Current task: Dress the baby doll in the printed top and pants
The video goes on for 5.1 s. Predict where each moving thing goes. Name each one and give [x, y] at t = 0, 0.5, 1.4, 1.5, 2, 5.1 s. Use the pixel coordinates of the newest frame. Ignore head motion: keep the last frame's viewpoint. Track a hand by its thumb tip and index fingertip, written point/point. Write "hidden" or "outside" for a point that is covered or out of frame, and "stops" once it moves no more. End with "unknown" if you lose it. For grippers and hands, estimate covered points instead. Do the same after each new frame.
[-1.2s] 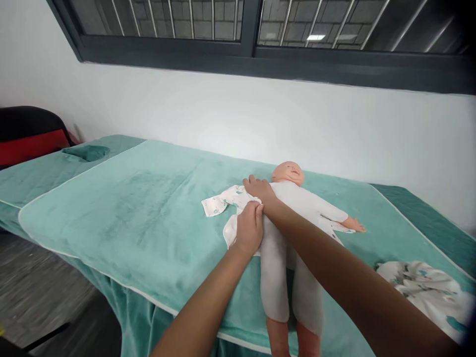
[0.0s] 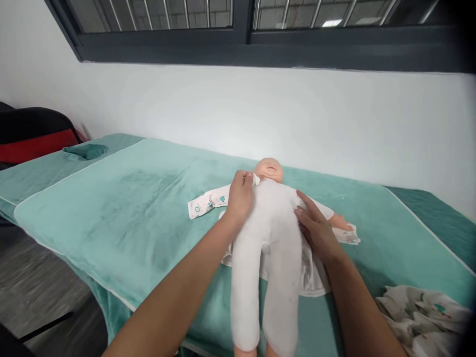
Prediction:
baby doll: [269, 226] [263, 234] [259, 235] [261, 234] [259, 235] [247, 225]
printed baby top: [245, 203] [247, 214] [245, 215] [246, 216] [243, 217] hidden
left hand: [250, 172]/[253, 181] [270, 200]/[269, 208] [185, 192]/[190, 183] [183, 201]/[190, 186] [216, 261]/[219, 248] [289, 203]/[291, 191]
right hand: [297, 209]/[298, 192] [288, 218]/[287, 196] stops

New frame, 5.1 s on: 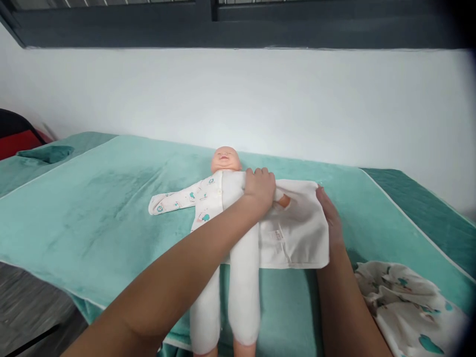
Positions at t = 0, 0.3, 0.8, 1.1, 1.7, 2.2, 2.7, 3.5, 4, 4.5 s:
baby doll: [229, 220] [230, 220] [231, 230] stops
printed baby top: hidden [249, 213] [232, 214] [232, 211] [235, 205] [236, 205] [225, 210] [235, 208] stops
left hand: [265, 194]/[268, 182] [261, 180]/[268, 180] [224, 177]/[232, 176] [187, 201]/[190, 188] [154, 194]/[158, 182] [150, 195]/[155, 186] [151, 195]/[158, 189] [148, 194]/[155, 190] [145, 195]/[148, 187] [145, 190]/[150, 184]

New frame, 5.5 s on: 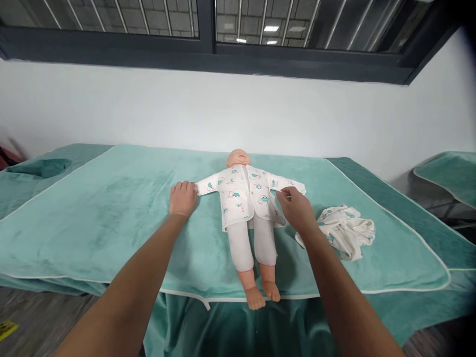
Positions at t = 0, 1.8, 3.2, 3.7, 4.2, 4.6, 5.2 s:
baby doll: [248, 211] [245, 196] [242, 190] stops
printed baby top: [248, 194] [245, 181] [242, 175] [243, 177] stops
left hand: [193, 190]/[193, 189] [225, 175]/[225, 170] [222, 177]/[223, 176] [223, 192]/[221, 184] [217, 193]/[215, 188] [210, 194]/[209, 187] [208, 195]/[211, 190]
right hand: [279, 194]/[280, 195] [262, 178]/[251, 178] [260, 176]/[253, 175] [263, 193]/[260, 190] [269, 199]/[269, 196] [291, 189]/[290, 188] [304, 179]/[307, 173]

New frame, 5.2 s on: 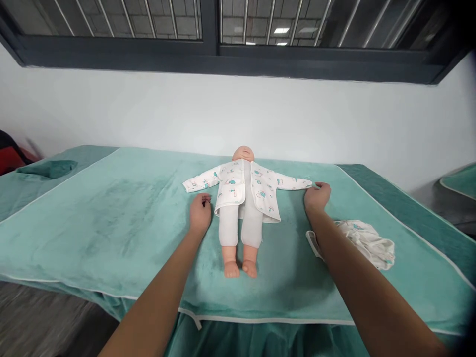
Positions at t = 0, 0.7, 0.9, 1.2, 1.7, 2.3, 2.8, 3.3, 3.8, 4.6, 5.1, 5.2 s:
printed baby pants: [361, 244] [361, 244] [361, 244] [361, 244] [361, 244] [361, 244] [359, 246] [338, 243] [283, 286] [238, 339] [284, 315] [280, 307]
left hand: [206, 202]/[210, 197] [204, 200]/[202, 186] [197, 192]/[189, 180] [180, 189]/[180, 177] [179, 192]/[180, 181] [188, 203]/[180, 193] [195, 211]/[189, 198] [206, 246]/[204, 231] [262, 343]/[248, 284] [191, 347]/[211, 262] [216, 327]/[226, 280] [238, 334]/[239, 276]
right hand: [312, 188]/[315, 181] [291, 194]/[302, 187] [291, 196]/[303, 189] unknown

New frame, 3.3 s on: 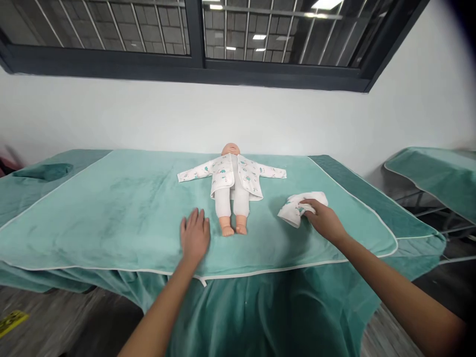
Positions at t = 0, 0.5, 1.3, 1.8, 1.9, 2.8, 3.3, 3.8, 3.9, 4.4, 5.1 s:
printed baby pants: [302, 208] [259, 218] [233, 223] [250, 204] [248, 202] [228, 214] [224, 248] [235, 234] [250, 242] [244, 227] [238, 235]
left hand: [205, 220]/[203, 211] [247, 248]/[238, 227] [210, 223]/[214, 202] [222, 200]/[224, 195] [230, 201]/[230, 190] [208, 191]/[208, 198] [207, 183]/[204, 194] [226, 176]/[229, 186] [257, 213]/[251, 212] [239, 180]/[246, 176] [236, 194]/[244, 192]
right hand: [306, 210]/[300, 202] [272, 199]/[277, 204] [249, 269]/[244, 221] [263, 182]/[254, 186] [263, 171]/[249, 175] [259, 182]/[262, 190] [241, 218]/[238, 213] [256, 190]/[256, 189] [257, 185]/[258, 185] [259, 204]/[251, 206] [246, 207]/[236, 208]

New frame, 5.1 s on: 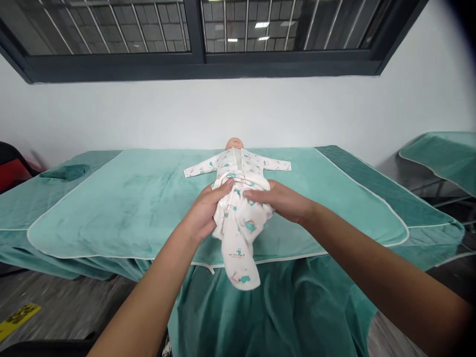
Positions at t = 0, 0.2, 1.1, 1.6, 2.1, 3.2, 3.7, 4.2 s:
printed baby pants: [241, 222] [250, 236] [243, 239] [244, 226] [243, 195] [234, 185] [231, 187] [230, 191]
left hand: [237, 183]/[245, 182] [249, 216]/[256, 203] [238, 216]/[241, 216] [250, 206]/[253, 202] [241, 174]/[243, 168] [229, 171]/[233, 173] [225, 173]/[223, 176] [221, 171]/[222, 178]
right hand: [246, 194]/[238, 196] [254, 171]/[242, 175] [256, 217]/[251, 214] [262, 200]/[258, 197] [257, 176]/[254, 176] [236, 167]/[237, 167] [233, 168]/[232, 170] [233, 192]/[229, 193]

